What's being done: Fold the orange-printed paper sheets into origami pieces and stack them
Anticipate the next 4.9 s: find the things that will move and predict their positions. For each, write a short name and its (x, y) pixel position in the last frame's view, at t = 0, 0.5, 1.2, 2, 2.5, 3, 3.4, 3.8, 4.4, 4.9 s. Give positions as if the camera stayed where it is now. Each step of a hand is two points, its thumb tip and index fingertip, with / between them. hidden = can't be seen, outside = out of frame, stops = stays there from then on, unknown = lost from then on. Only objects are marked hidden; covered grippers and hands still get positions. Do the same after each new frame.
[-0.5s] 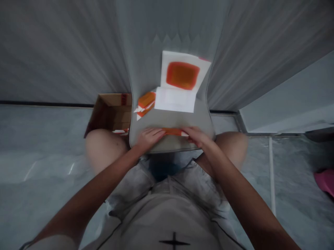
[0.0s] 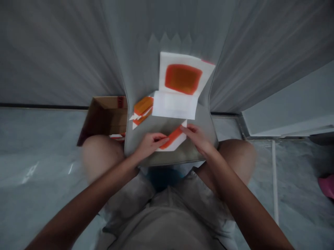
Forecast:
orange and white folded paper piece: (173, 138) (172, 137) (170, 137) (169, 139) (167, 137) (167, 134) (166, 134) (166, 132) (168, 123) (171, 119)
left hand: (168, 139)/(169, 139) (177, 126)/(177, 129) (174, 126)/(173, 129) (173, 123)/(171, 130) (172, 122)/(170, 130) (167, 118)/(166, 127) (166, 114)/(170, 119) (161, 111)/(166, 115) (166, 115)/(168, 119) (169, 120)/(169, 122)
right hand: (179, 126)/(178, 129) (177, 123)/(176, 127) (175, 117)/(175, 123) (171, 115)/(171, 122) (172, 114)/(175, 124) (173, 120)/(176, 130) (170, 123)/(175, 133) (170, 123)/(171, 131) (171, 121)/(174, 129) (172, 120)/(174, 129)

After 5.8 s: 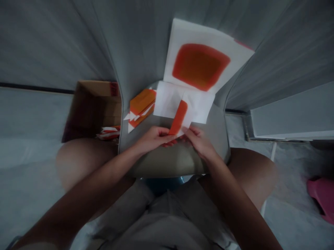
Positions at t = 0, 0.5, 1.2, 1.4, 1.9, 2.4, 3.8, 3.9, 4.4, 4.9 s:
orange and white folded paper piece: (181, 120) (184, 119) (185, 119) (185, 119) (184, 128) (184, 130) (184, 127) (186, 129) (180, 147) (176, 149)
left hand: (178, 136)/(178, 138) (178, 135)/(176, 140) (178, 135)/(176, 138) (178, 135)/(177, 137) (180, 138)/(177, 141) (180, 140)/(179, 141) (175, 125)/(174, 128) (176, 127)/(174, 132) (179, 134)/(178, 136) (176, 132)/(176, 135)
right hand: (181, 127)/(179, 134) (180, 129)/(179, 133) (178, 130)/(178, 133) (178, 131)/(178, 133) (182, 127)/(181, 129) (192, 120)/(188, 126) (193, 125)/(191, 124) (203, 120)/(200, 120) (179, 135)/(179, 135) (183, 135)/(185, 126)

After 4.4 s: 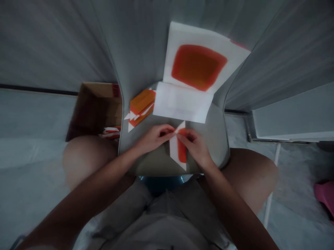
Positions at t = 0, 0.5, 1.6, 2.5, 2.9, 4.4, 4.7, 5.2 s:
orange and white folded paper piece: (178, 146) (174, 147) (163, 152) (162, 147) (163, 149) (166, 151) (169, 155) (174, 149)
left hand: (177, 133)/(177, 135) (174, 131)/(175, 135) (171, 135)/(171, 138) (172, 135)/(174, 133) (173, 135)/(173, 135) (176, 131)/(174, 137) (175, 137)/(173, 142) (175, 131)/(176, 134)
right hand: (177, 133)/(177, 134) (181, 134)/(183, 125) (177, 138)/(180, 139) (178, 137)/(178, 141) (180, 136)/(180, 142) (180, 129)/(178, 135) (180, 127)/(181, 137) (180, 129)/(177, 132)

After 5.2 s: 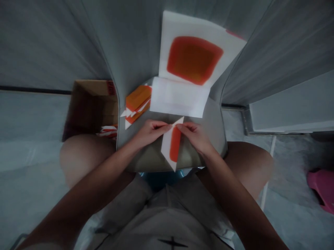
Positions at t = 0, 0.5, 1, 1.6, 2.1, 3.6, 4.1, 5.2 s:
orange and white folded paper piece: (172, 144) (174, 139) (172, 133) (175, 130) (171, 129) (164, 122) (164, 128) (162, 157)
left hand: (173, 126)/(173, 129) (170, 120)/(171, 122) (167, 117)/(167, 121) (169, 118)/(169, 121) (164, 114)/(166, 119) (154, 108)/(157, 115) (156, 114)/(156, 113) (143, 153)/(149, 153)
right hand: (177, 124)/(175, 128) (174, 128)/(172, 128) (172, 130)/(169, 131) (175, 127)/(174, 131) (171, 130)/(171, 133) (166, 139)/(164, 142) (173, 141)/(170, 141) (183, 153)/(180, 151)

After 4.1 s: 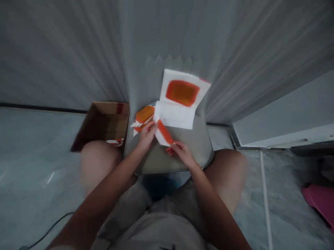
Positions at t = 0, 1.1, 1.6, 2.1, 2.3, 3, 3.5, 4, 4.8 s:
orange and white folded paper piece: (163, 134) (162, 156) (166, 146) (169, 147) (168, 147) (168, 148) (165, 154) (163, 166) (144, 112)
left hand: (158, 124)/(158, 125) (148, 152)/(151, 156) (146, 149)/(150, 149) (166, 156)/(170, 143) (166, 161)/(166, 144) (161, 153)/(159, 142) (157, 157)/(161, 146) (154, 171)/(161, 166) (144, 117)/(147, 110)
right hand: (170, 143)/(168, 145) (177, 151)/(176, 153) (186, 151)/(180, 148) (168, 151)/(167, 140) (167, 155)/(172, 141) (173, 151)/(176, 143) (173, 156)/(176, 147) (184, 171)/(183, 162) (191, 165)/(187, 158)

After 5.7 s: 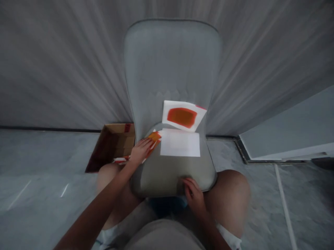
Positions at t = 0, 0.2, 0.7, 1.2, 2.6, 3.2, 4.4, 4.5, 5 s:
left hand: (150, 147)/(154, 143) (149, 148)/(152, 141) (155, 153)/(154, 142) (152, 152)/(148, 141) (150, 149)/(151, 144) (160, 143)/(160, 133) (159, 143)/(158, 134) (159, 143)/(159, 134) (158, 141)/(159, 134)
right hand: (187, 185)/(181, 180) (187, 183)/(181, 177) (185, 180)/(181, 176) (185, 180)/(181, 176) (185, 179)/(182, 176) (185, 180)/(181, 176) (185, 180)/(181, 176) (185, 180)/(181, 176) (189, 167)/(188, 158)

